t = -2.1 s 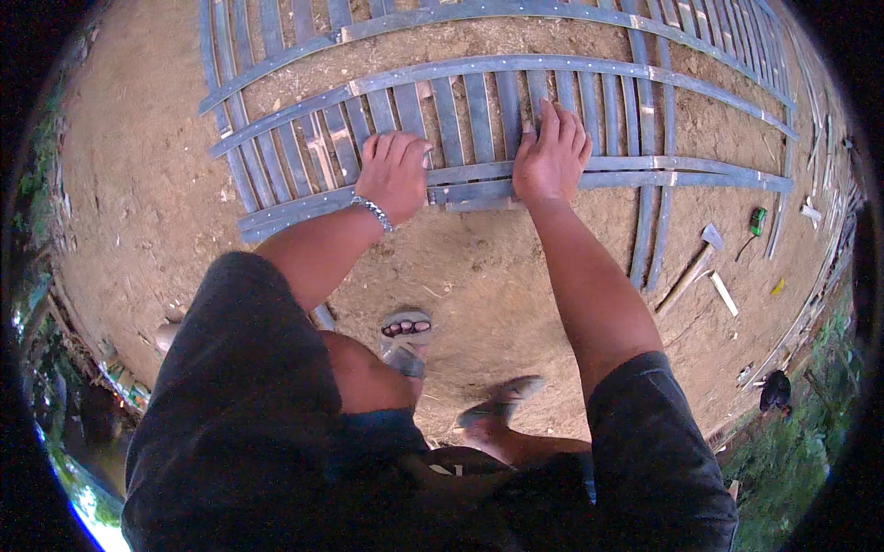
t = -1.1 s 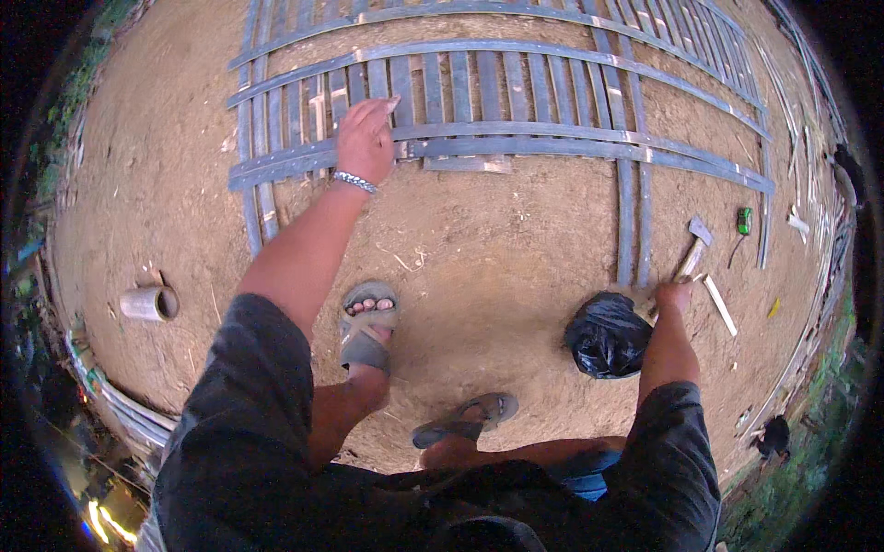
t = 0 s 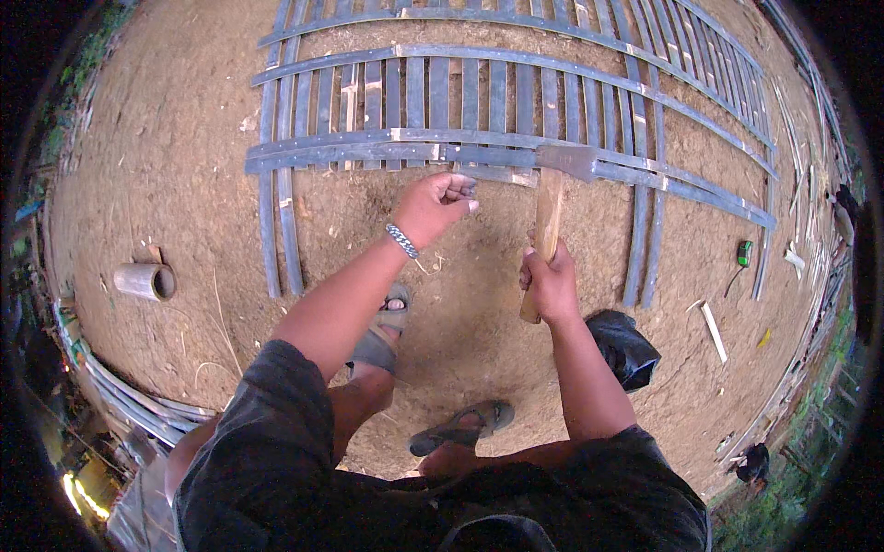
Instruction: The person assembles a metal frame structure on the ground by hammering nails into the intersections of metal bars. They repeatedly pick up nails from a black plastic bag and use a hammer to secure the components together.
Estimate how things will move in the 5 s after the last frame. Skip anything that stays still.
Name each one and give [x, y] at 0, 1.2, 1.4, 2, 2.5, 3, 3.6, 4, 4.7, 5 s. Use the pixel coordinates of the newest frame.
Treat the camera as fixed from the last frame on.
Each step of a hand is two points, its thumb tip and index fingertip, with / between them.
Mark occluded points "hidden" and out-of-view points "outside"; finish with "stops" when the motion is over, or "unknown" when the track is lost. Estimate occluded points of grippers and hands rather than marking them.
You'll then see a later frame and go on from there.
hatchet with wooden handle: [550, 218] [539, 202] [542, 200] [483, 237] [469, 230] [474, 230] [479, 233] [473, 232] [503, 188] [504, 170]
small metal nail: [467, 195] [466, 134] [470, 134] [440, 110] [440, 110] [442, 111] [443, 111] [455, 123] [467, 135] [469, 136]
left hand: [469, 197]/[468, 186] [467, 135]/[462, 134] [469, 134]/[462, 132] [445, 110]/[437, 111] [445, 110]/[438, 111] [446, 112]/[438, 113] [448, 112]/[440, 113] [461, 124]/[454, 123] [463, 136]/[461, 134] [467, 139]/[462, 134]
right hand: [527, 248]/[530, 238] [522, 234]/[529, 216] [525, 233]/[532, 215] [462, 258]/[462, 259] [452, 250]/[451, 249] [454, 249]/[454, 245] [450, 246]/[450, 248] [450, 251]/[452, 249] [492, 230]/[508, 211] [503, 214]/[517, 184]

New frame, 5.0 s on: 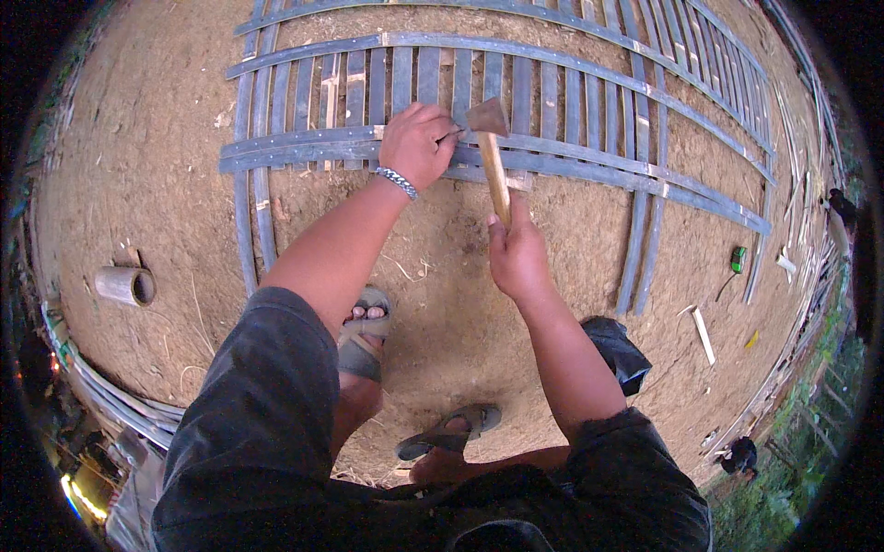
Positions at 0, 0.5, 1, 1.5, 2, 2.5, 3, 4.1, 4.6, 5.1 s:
hatchet with wooden handle: [495, 172] [507, 165] [497, 166] [520, 162] [489, 171] [514, 155] [606, 197] [489, 175] [508, 180] [582, 266]
left hand: [455, 136]/[449, 130] [448, 137]/[447, 133] [450, 140]/[448, 135] [414, 78]/[386, 52] unknown
right hand: [492, 218]/[508, 187] [497, 215]/[514, 182] [501, 217]/[512, 185] [510, 211]/[524, 187] [500, 221]/[512, 185] [510, 218]/[524, 182] [515, 219]/[526, 189] [498, 223]/[508, 202] [497, 217]/[514, 193] [555, 285]/[579, 278]

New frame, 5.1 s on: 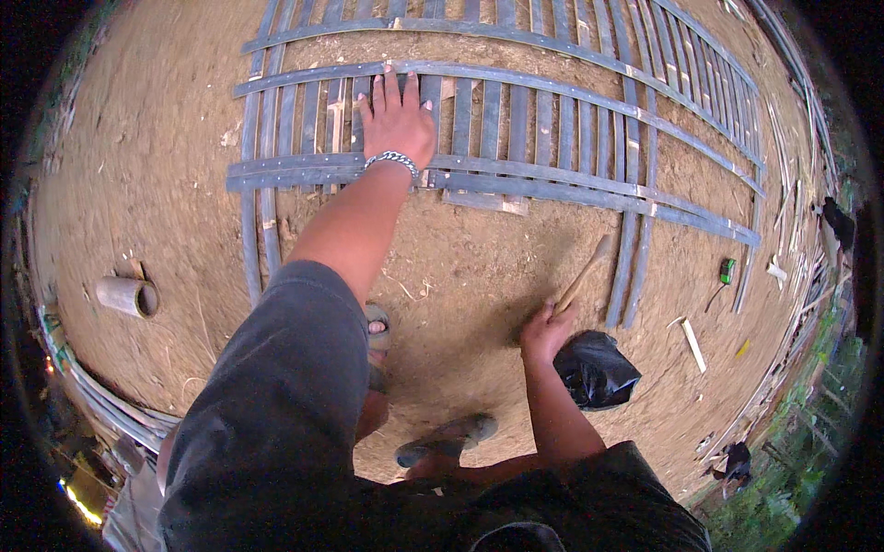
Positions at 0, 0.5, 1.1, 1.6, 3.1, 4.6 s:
hatchet with wooden handle: [576, 284] [565, 289] [565, 289] [565, 289] [565, 289] [557, 290]
short grey slat offcut: [485, 201] [485, 201] [486, 200] hidden [472, 143] [472, 143]
grey slatted fence panel: [479, 86] [508, 80] [494, 80] [500, 76] [497, 79] [485, 81]
left hand: [425, 106]/[408, 74] [418, 105]/[417, 65] [424, 77]/[405, 56] [421, 71]/[405, 50] [420, 73]/[404, 50] [430, 29]/[409, 16]
right hand: [550, 301]/[573, 295] [506, 258]/[537, 233] [480, 218]/[523, 213] [517, 208]/[508, 197] [534, 193]/[473, 167] [527, 339]/[548, 318]

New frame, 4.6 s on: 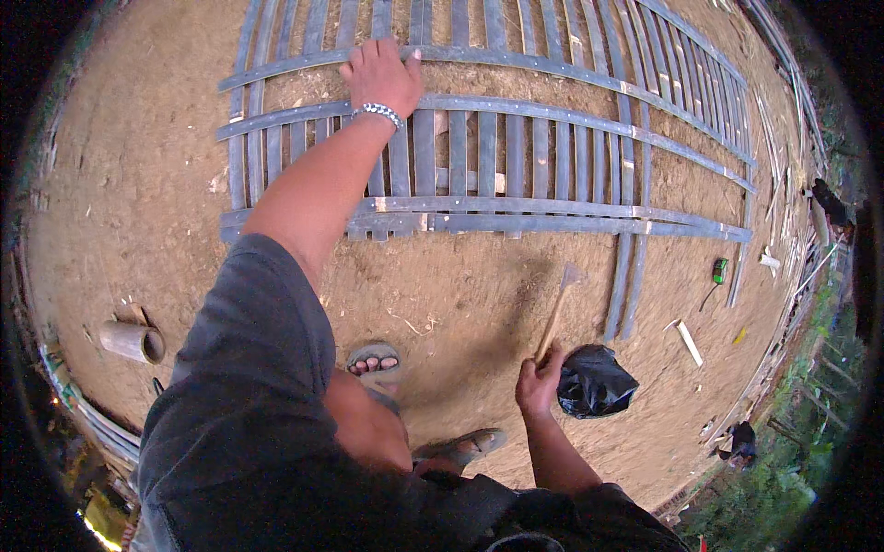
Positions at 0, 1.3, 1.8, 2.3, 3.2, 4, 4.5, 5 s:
hatchet with wooden handle: [555, 315] [482, 139] [568, 319] [555, 329] [558, 333] [551, 366] stops
short grey slat offcut: [470, 181] [470, 181] [470, 181] [470, 181] [470, 181] [494, 233] [501, 227] [474, 331]
left hand: [415, 56]/[392, 42] [416, 62]/[397, 38] [412, 55]/[394, 30] [413, 195]/[414, 158] [415, 230]/[418, 185] [414, 230]/[416, 186] [416, 230]/[417, 185] [425, 220]/[417, 183]
right hand: [528, 358]/[547, 336] [492, 207]/[507, 181] [538, 353]/[561, 341] [530, 370]/[558, 349] [517, 370]/[547, 350] [454, 256]/[467, 220] [473, 236]/[475, 204] [482, 353]/[494, 324]

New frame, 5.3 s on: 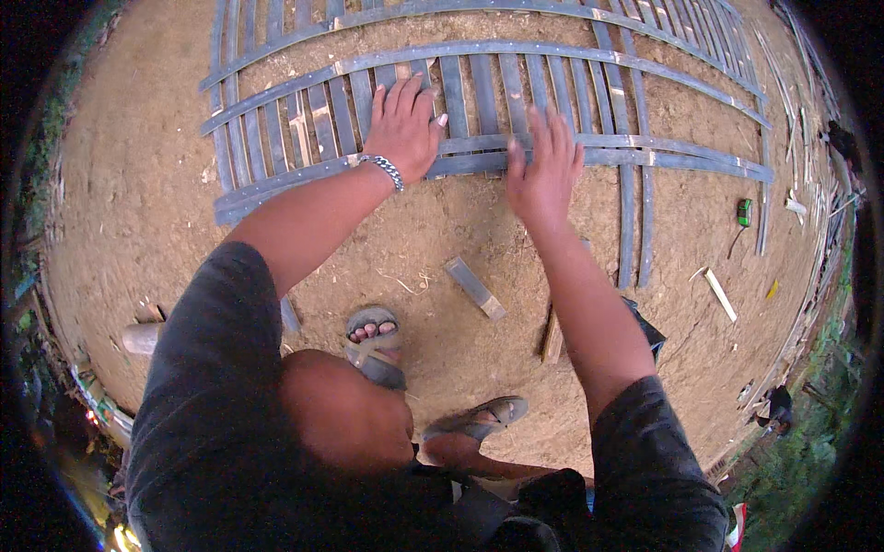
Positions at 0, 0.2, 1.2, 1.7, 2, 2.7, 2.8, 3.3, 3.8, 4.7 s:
hatchet with wooden handle: [554, 335] [554, 335] [554, 335] [554, 335] [554, 335] [554, 335] [554, 335] [554, 335] [554, 335] [563, 287]
small metal nail: hidden hidden hidden hidden hidden hidden hidden hidden [545, 299] [421, 163]
left hand: [437, 119]/[426, 89] [438, 120]/[430, 88] [423, 122]/[420, 92] [414, 113]/[413, 87] [413, 109]/[413, 84] [416, 104]/[413, 84] [418, 101]/[415, 81] [434, 193]/[426, 169] [538, 307]/[544, 297] [419, 172]/[417, 158]
right hand: [512, 147]/[533, 112] [524, 98]/[543, 68] [516, 101]/[530, 78] [509, 106]/[534, 78] [656, 215]/[678, 216] [606, 340]/[609, 318] [594, 339]/[600, 318] [621, 379]/[624, 378] [544, 307]/[555, 299] [553, 325]/[575, 299]

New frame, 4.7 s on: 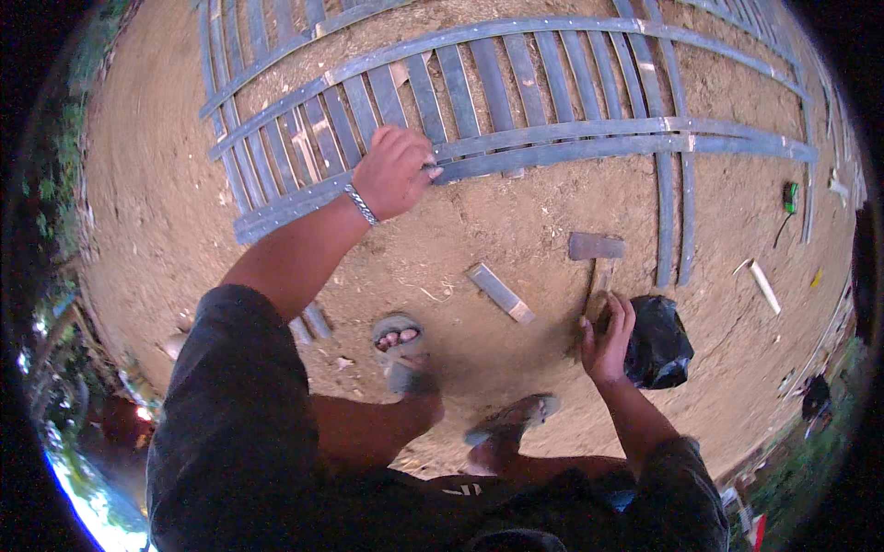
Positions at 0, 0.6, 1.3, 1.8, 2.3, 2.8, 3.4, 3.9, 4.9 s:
hatchet with wooden handle: [598, 283] [591, 284] [593, 283] [468, 237] [471, 234] [466, 231] [485, 238] [471, 224] [482, 244]
small metal nail: [432, 166] [433, 178] [454, 168] [455, 168] [453, 169] [450, 169] hidden hidden hidden
left hand: [431, 175]/[427, 162] [428, 184]/[430, 174] [450, 173]/[448, 165] [447, 171]/[447, 162] [445, 171]/[446, 163] [445, 172]/[446, 165] [440, 152]/[446, 136] [430, 132]/[435, 98] [432, 133]/[436, 103]
right hand: [587, 324]/[610, 297] [576, 320]/[609, 299] [566, 315]/[597, 307] [445, 278]/[473, 251] [452, 277]/[478, 248] [454, 274]/[480, 245] [458, 281]/[488, 254] [459, 267]/[485, 238] [463, 275]/[482, 243]

